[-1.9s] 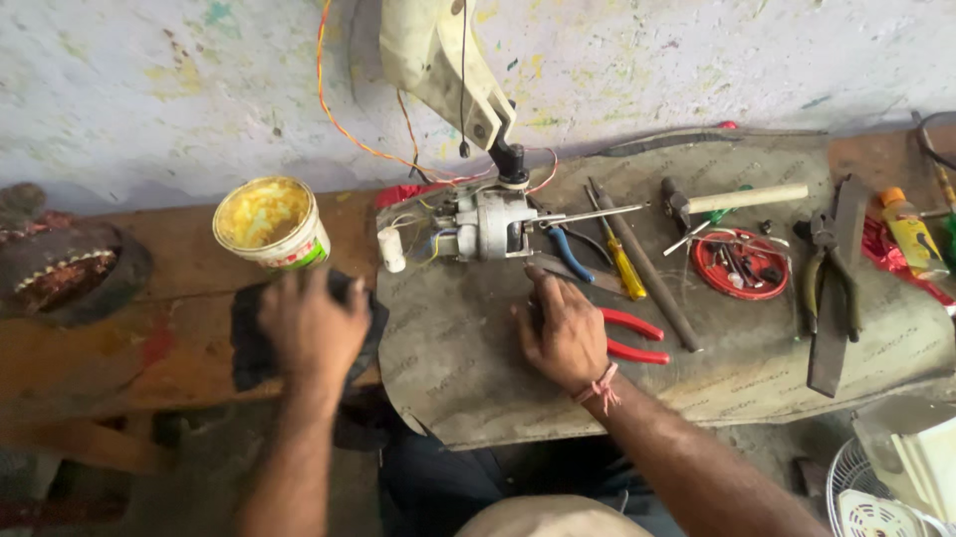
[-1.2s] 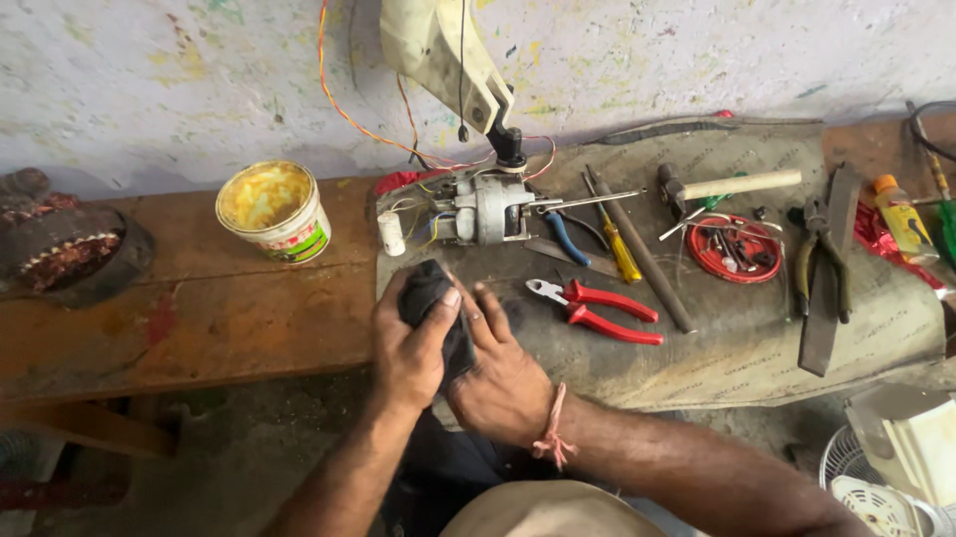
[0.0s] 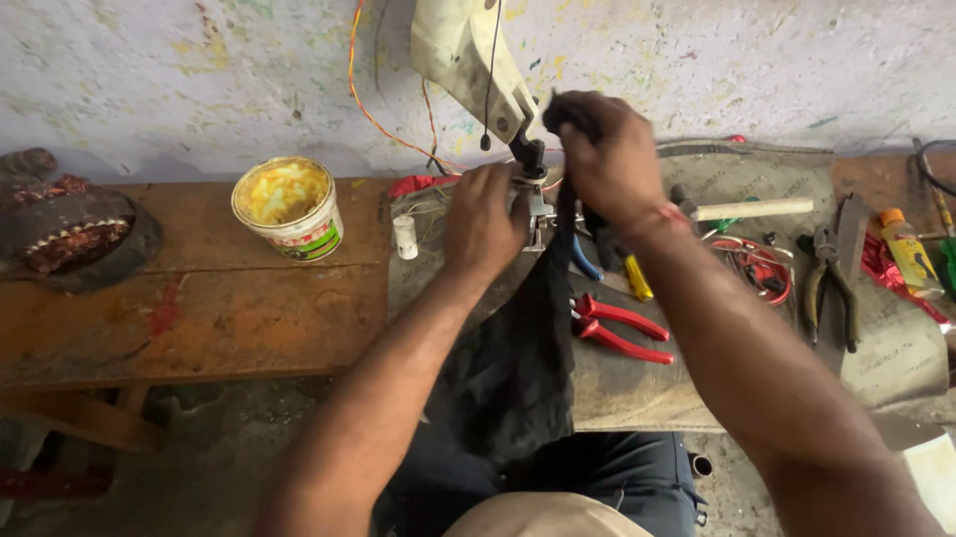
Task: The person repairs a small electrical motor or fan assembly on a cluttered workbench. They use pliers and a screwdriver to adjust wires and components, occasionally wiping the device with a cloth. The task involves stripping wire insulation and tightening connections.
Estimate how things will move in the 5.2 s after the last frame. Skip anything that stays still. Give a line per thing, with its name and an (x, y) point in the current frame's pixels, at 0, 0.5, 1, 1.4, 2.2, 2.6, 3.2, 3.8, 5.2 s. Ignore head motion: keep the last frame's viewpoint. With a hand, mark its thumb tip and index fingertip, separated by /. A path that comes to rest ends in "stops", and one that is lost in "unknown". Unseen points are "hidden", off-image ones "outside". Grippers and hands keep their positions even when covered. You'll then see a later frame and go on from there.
black cloth rag: (515, 358) (521, 337) (528, 333) (524, 343) (532, 350) (529, 346) (532, 356) (536, 356) (565, 368)
cream plastic fan stand: (466, 52) (466, 52) (466, 52) (466, 52) (466, 52) (466, 52) (466, 52) (466, 52) (453, 81)
left hand: (522, 195)/(516, 167) (513, 193)/(515, 163) (528, 196)/(515, 162) (515, 200)/(512, 166) (528, 200)/(514, 166) (527, 203)/(516, 167) (524, 207)/(513, 174) (518, 215)/(515, 184) (517, 142)/(498, 118)
right hand: (563, 128)/(559, 111) (525, 150)/(550, 151) (600, 108)/(598, 103) (535, 135)/(545, 130) (534, 161)/(516, 149) (551, 172)/(556, 160) (529, 143)/(540, 142) (537, 167)/(547, 155) (643, 191)/(656, 180)

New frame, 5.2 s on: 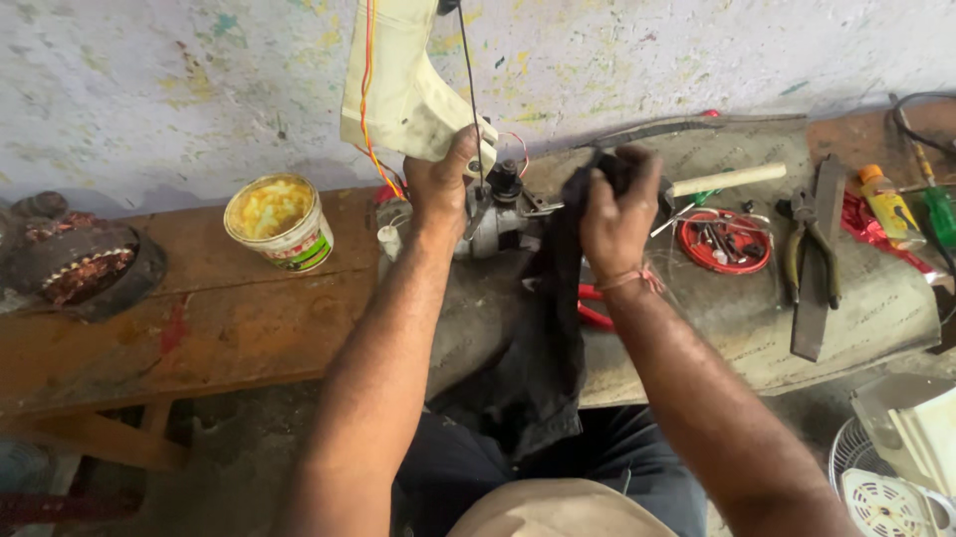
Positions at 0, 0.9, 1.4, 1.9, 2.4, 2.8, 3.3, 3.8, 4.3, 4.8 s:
black cloth rag: (541, 343) (532, 347) (540, 340) (525, 336) (524, 324) (532, 331) (518, 322) (511, 345) (529, 359) (525, 343)
cream plastic fan stand: (403, 87) (392, 89) (398, 81) (381, 90) (384, 91) (378, 85) (382, 89) (392, 88) (387, 69) (393, 69)
left hand: (470, 135)/(454, 116) (472, 141)/(465, 128) (474, 142)/(469, 128) (472, 150)/(458, 129) (473, 151)/(465, 129) (467, 148)/(461, 134) (470, 151)/(463, 134) (475, 149)/(467, 139) (467, 124)/(450, 108) (472, 125)/(453, 109)
right hand: (595, 168)/(605, 155) (523, 194)/(513, 173) (551, 154)/(554, 145) (503, 163)/(506, 153) (508, 174)/(503, 152) (521, 158)/(523, 143) (508, 179)/(502, 162) (486, 202)/(489, 184) (502, 315)/(514, 300) (462, 380)/(465, 353)

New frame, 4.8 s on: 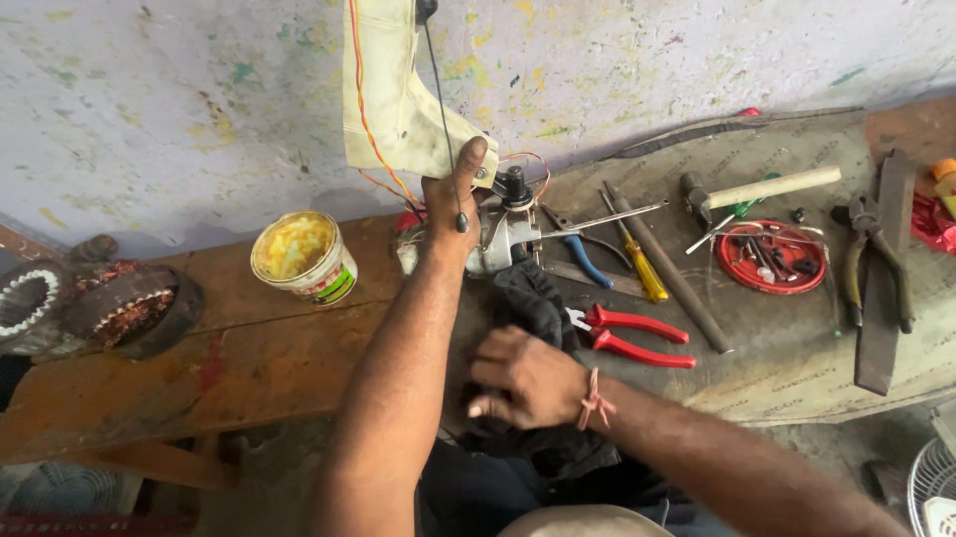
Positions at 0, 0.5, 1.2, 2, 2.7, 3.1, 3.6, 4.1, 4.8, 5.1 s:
black cloth rag: (535, 373) (512, 385) (517, 376) stops
right hand: (474, 409)/(477, 381) (458, 337)/(466, 314) (516, 181)/(515, 169) (521, 180)/(512, 165) (532, 264)/(553, 223) (549, 469)/(526, 436) (563, 452)/(539, 434) (587, 471)/(561, 472) (504, 188)/(506, 170) (509, 189)/(500, 173)

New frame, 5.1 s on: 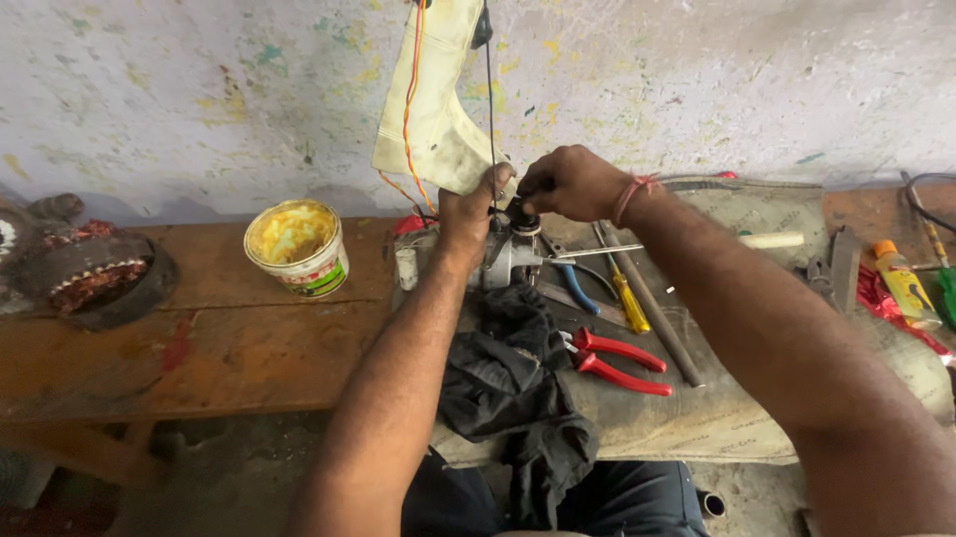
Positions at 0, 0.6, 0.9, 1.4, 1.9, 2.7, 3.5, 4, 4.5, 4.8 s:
cream plastic fan stand: (427, 113) (433, 114) (431, 113) (437, 115) (442, 118) (450, 129) (469, 142) (448, 136) stops
left hand: (505, 172)/(499, 161) (508, 171)/(498, 160) (506, 170)/(496, 153) (514, 176)/(500, 160) (518, 180)/(501, 156) (528, 192)/(507, 167) (542, 210)/(518, 182) (519, 208)/(503, 162) (520, 213)/(505, 168) (526, 210)/(508, 170)
right hand: (532, 209)/(524, 194) (526, 212)/(528, 197) (526, 204)/(541, 184) (524, 246)/(535, 205) (522, 245)/(526, 221) (515, 232)/(535, 214) (514, 235)/(543, 221) (525, 247)/(523, 213) stops

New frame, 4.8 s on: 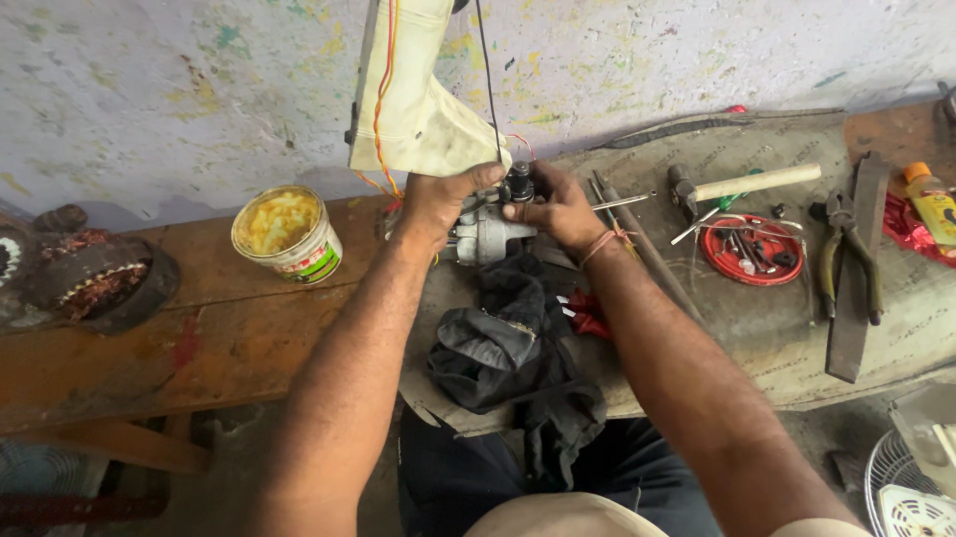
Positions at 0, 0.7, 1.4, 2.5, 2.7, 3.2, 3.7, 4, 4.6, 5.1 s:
cream plastic fan stand: (409, 101) (406, 88) (407, 80) (399, 49) (389, 46) (386, 45) (374, 41) (375, 47) (402, 72) (400, 59)
left hand: (499, 173)/(479, 131) (491, 161)/(481, 132) (530, 166)/(542, 146) (519, 169)/(536, 157) (513, 166)/(533, 156) (517, 167)/(526, 158) (476, 188)/(519, 134) (473, 169)/(501, 124) (483, 193)/(486, 157) (473, 173)/(506, 133)
right hand: (506, 214)/(505, 178) (498, 200)/(507, 179) (510, 208)/(514, 179) (508, 204)/(522, 173) (508, 204)/(523, 172) (507, 207)/(524, 176) (508, 206)/(523, 170) (511, 205)/(525, 167) (508, 198)/(524, 169) (502, 205)/(523, 177)

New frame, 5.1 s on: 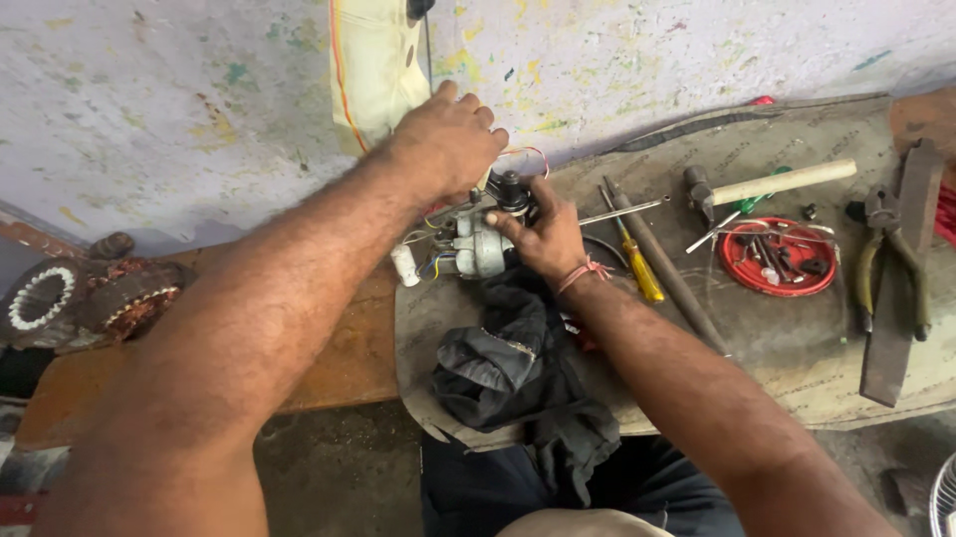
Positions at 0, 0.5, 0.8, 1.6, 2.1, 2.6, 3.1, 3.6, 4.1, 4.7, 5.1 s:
cream plastic fan stand: (381, 82) (380, 76) (375, 74) (370, 74) (370, 77) (379, 83) (387, 116) stops
small cylindrical bushing: hidden hidden hidden hidden (517, 148) (496, 167) (520, 184) (542, 199) (564, 215) (500, 245) (490, 233)
left hand: (456, 190)/(489, 146) (489, 181)/(516, 171) (493, 181)/(514, 173) (495, 176)/(518, 174) (497, 160)/(518, 154) (486, 185)/(495, 170) (501, 275)/(519, 248) (540, 253)/(544, 225) (573, 230)/(569, 202) (486, 258)/(509, 234) (477, 244)/(495, 217)
right hand: (489, 220)/(512, 188) (492, 218)/(507, 191) (492, 218)/(507, 190) (492, 219)/(511, 193) (491, 221)/(509, 199) (497, 217)/(504, 193) (507, 217)/(514, 184) (536, 210)/(534, 180) (558, 228)/(570, 204) (509, 234)/(523, 194) (509, 223)/(518, 182)

